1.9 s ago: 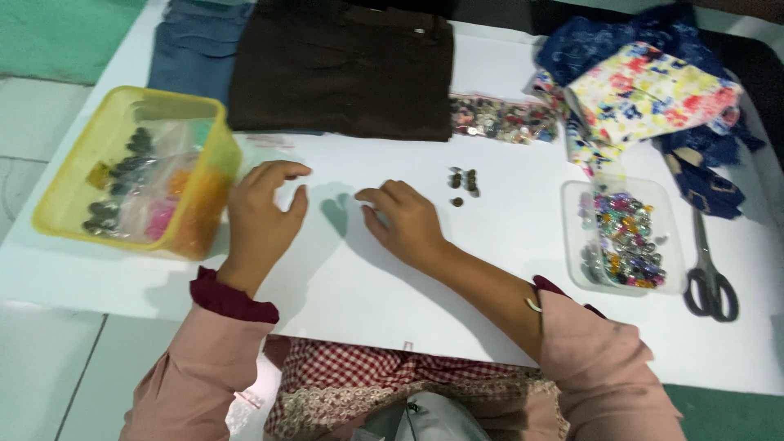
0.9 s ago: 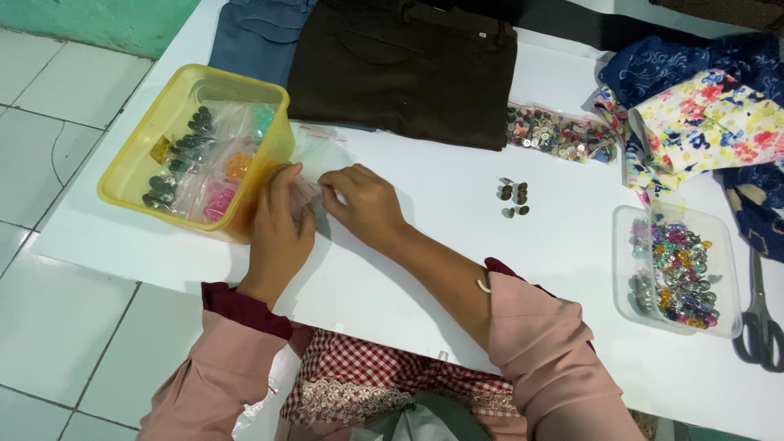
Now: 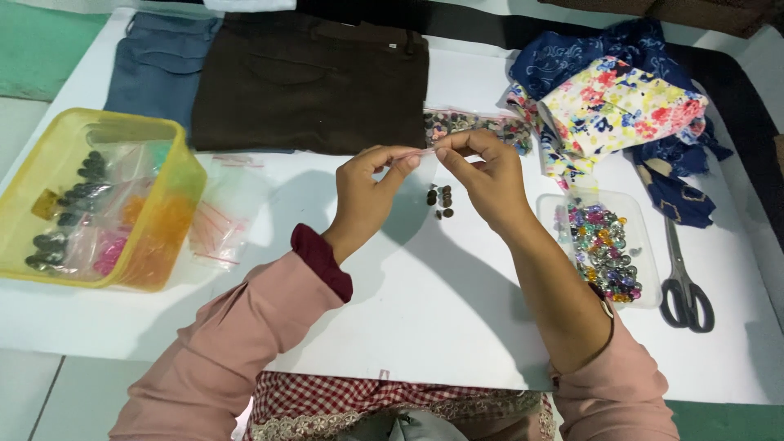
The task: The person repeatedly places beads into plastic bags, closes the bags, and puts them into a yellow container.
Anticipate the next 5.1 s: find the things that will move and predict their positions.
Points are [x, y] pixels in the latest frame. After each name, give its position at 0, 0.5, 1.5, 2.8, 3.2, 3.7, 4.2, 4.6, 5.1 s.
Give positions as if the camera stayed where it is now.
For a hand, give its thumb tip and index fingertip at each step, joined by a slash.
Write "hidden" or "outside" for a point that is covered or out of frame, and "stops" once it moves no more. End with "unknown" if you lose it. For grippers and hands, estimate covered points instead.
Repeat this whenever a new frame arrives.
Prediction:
small clear zip bag: [419, 162] [419, 188] [423, 194] [413, 176] [424, 187] stops
left hand: [418, 155]/[419, 154] [417, 186]/[411, 186] [445, 206]/[435, 176] [441, 191]/[419, 161] [445, 202]/[427, 172] [449, 196]/[431, 169] [450, 205]/[434, 173] stops
right hand: [438, 151]/[438, 146] [430, 178]/[429, 172] [437, 197]/[438, 188] [447, 218]/[443, 214] [441, 184]/[446, 169] [448, 161]/[449, 155] [456, 203]/[453, 193] [456, 204]/[455, 198] [443, 191]/[447, 178]

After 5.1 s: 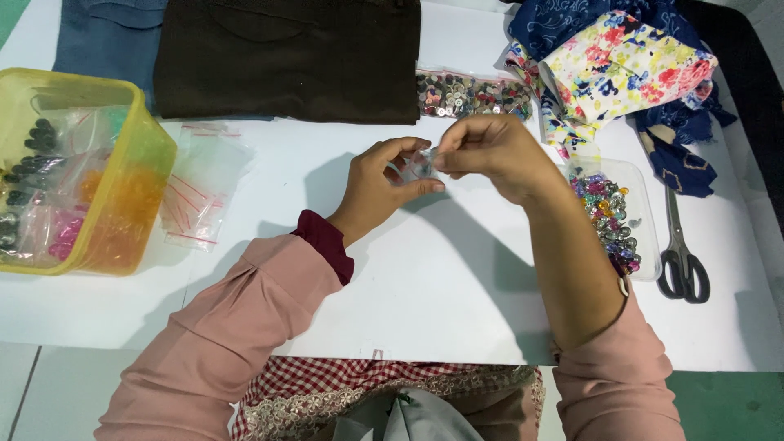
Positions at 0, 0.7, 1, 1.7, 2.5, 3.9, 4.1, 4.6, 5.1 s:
small clear zip bag: [416, 165] [408, 156] [403, 156] [410, 160] [407, 154] [410, 166] [415, 169] [422, 164] [404, 171]
left hand: [441, 183]/[425, 146] [430, 167]/[413, 138] [426, 166]/[409, 138] [435, 172]/[417, 141] [427, 165]/[409, 137] [410, 151]/[409, 117] [413, 148]/[412, 109] [431, 159]/[422, 143] [410, 188]/[403, 177]
right hand: [433, 165]/[437, 151] [438, 161]/[432, 149] [432, 173]/[426, 163] [427, 142]/[429, 129] [438, 160]/[427, 136] [431, 160]/[417, 147] [424, 158]/[420, 150] [432, 147]/[437, 113] [414, 160]/[414, 151]

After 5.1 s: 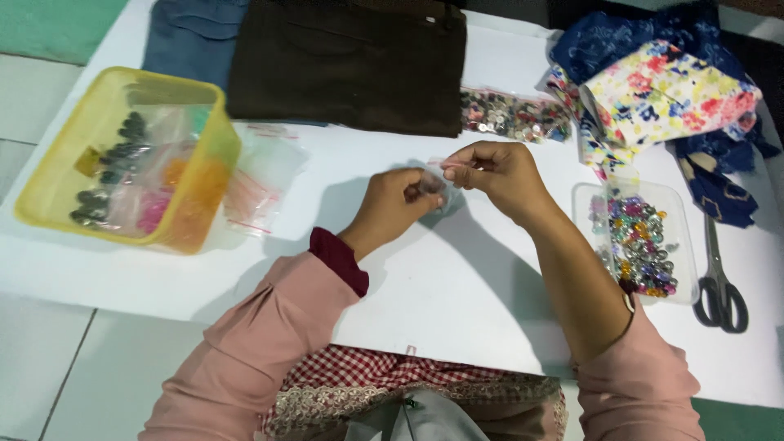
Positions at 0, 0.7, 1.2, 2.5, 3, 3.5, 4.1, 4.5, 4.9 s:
small clear zip bag: [436, 184] [177, 187] [150, 183] hidden hidden hidden hidden hidden hidden
left hand: [441, 200]/[435, 189] [155, 175]/[166, 165] [84, 187]/[133, 170] [528, 213]/[530, 199] [597, 244]/[596, 239] [591, 249]/[594, 242] [595, 253]/[596, 247] [592, 252]/[597, 246] [604, 245]/[604, 243]
right hand: [447, 174]/[448, 165] [218, 181]/[208, 174] [214, 167]/[196, 178] [570, 192]/[558, 180] [631, 246]/[618, 232] [619, 252]/[611, 238] [631, 274]/[626, 256] [632, 271]/[624, 253] [640, 253]/[627, 243]

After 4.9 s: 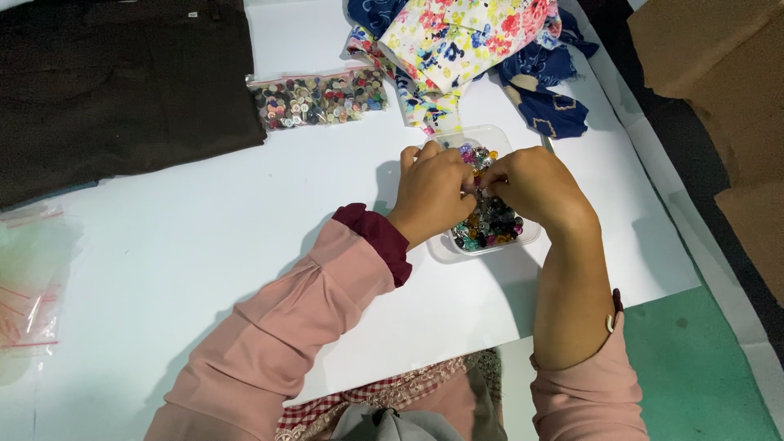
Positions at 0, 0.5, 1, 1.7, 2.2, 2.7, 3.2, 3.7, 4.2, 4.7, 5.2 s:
silver bead: hidden [387, 179] [286, 182] stops
silver bead: hidden [453, 147] [309, 187] [296, 180] stops
silver bead: hidden hidden hidden hidden hidden hidden hidden [367, 182] [292, 187] [291, 188] [283, 193]
silver bead: hidden hidden hidden hidden hidden hidden hidden [443, 155] [312, 177] stops
left hand: [467, 196]/[466, 194] [383, 184]/[378, 182] [279, 181]/[278, 181] [270, 172]/[268, 167] [374, 203]/[375, 191] [456, 184]/[454, 193] [458, 185]/[456, 190] [360, 185]/[361, 187] [292, 188]/[287, 192] [281, 187]/[283, 191] [262, 173]/[264, 174]
right hand: [497, 192]/[485, 187] [460, 152]/[454, 146] [321, 185]/[312, 181] [313, 172]/[303, 165] [482, 168]/[475, 154] [477, 196]/[470, 184] [479, 192]/[474, 182] [448, 159]/[446, 153] [321, 179]/[313, 175] [313, 181]/[310, 180] [322, 185]/[311, 178]

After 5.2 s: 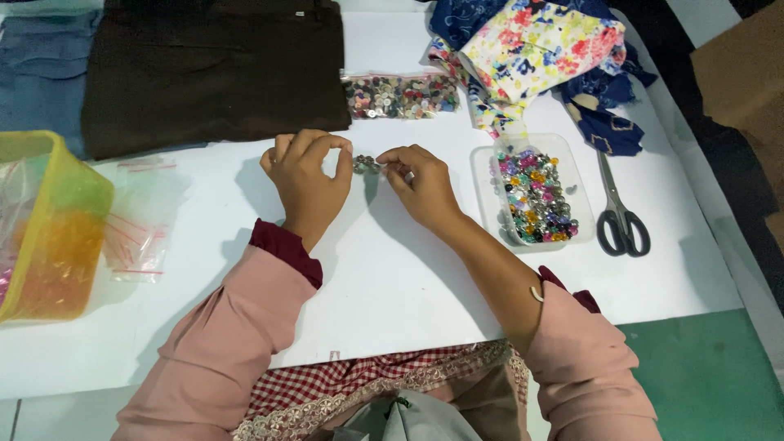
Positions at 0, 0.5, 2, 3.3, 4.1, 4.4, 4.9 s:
silver bead: [377, 167] hidden [394, 177] stops
silver bead: hidden hidden hidden [405, 186] [366, 190] [363, 185] [364, 183]
silver bead: hidden hidden hidden [460, 170] [382, 177] [386, 177] [379, 177]
left hand: [342, 151]/[344, 151] [456, 177]/[460, 173] [503, 190]/[504, 196] [407, 194]/[401, 180] [373, 199]/[367, 185] [368, 192]/[364, 178] [363, 190]/[361, 176]
right hand: [391, 170]/[383, 162] [525, 164]/[512, 153] [531, 196]/[530, 189] [467, 163]/[455, 152] [393, 180]/[391, 174] [397, 176]/[389, 169] [392, 181]/[390, 178]

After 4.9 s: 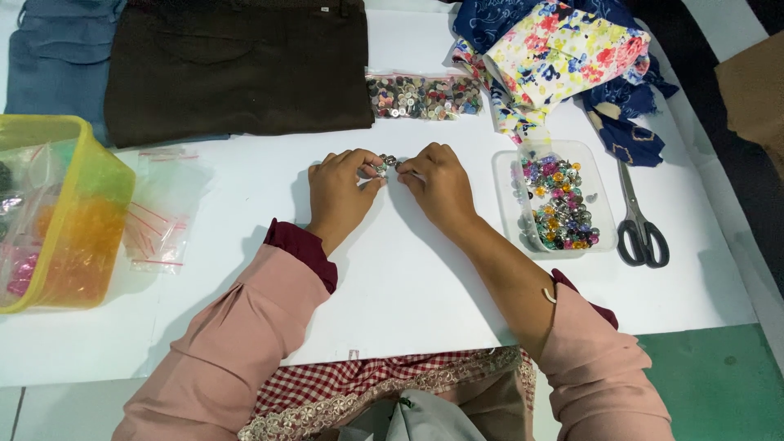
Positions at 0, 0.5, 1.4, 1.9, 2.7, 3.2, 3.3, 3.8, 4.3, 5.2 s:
silver bead: [381, 174] [387, 177] [400, 184] stops
silver bead: [398, 168] [421, 171] stops
silver bead: hidden hidden hidden hidden hidden [526, 182] [498, 185] [392, 182] [398, 184] [400, 198]
silver bead: hidden hidden hidden hidden [580, 188] [573, 172] [566, 170] [434, 160] [416, 182] [423, 192]
left hand: [378, 182]/[377, 168] [385, 175]/[389, 165] [538, 186]/[549, 179] [529, 188]/[529, 190] [543, 178]/[544, 181] [517, 186]/[519, 181] [490, 189]/[493, 183] [385, 189]/[390, 181] [389, 190]/[394, 183] [197, 253]/[171, 200]
right hand: [407, 174]/[405, 171] [412, 203]/[415, 202] [482, 279]/[474, 273] [572, 242]/[567, 235] [567, 185]/[568, 182] [569, 179]/[574, 163] [569, 174]/[572, 167] [436, 162]/[432, 152] [418, 184]/[416, 177] [242, 238]/[230, 224]

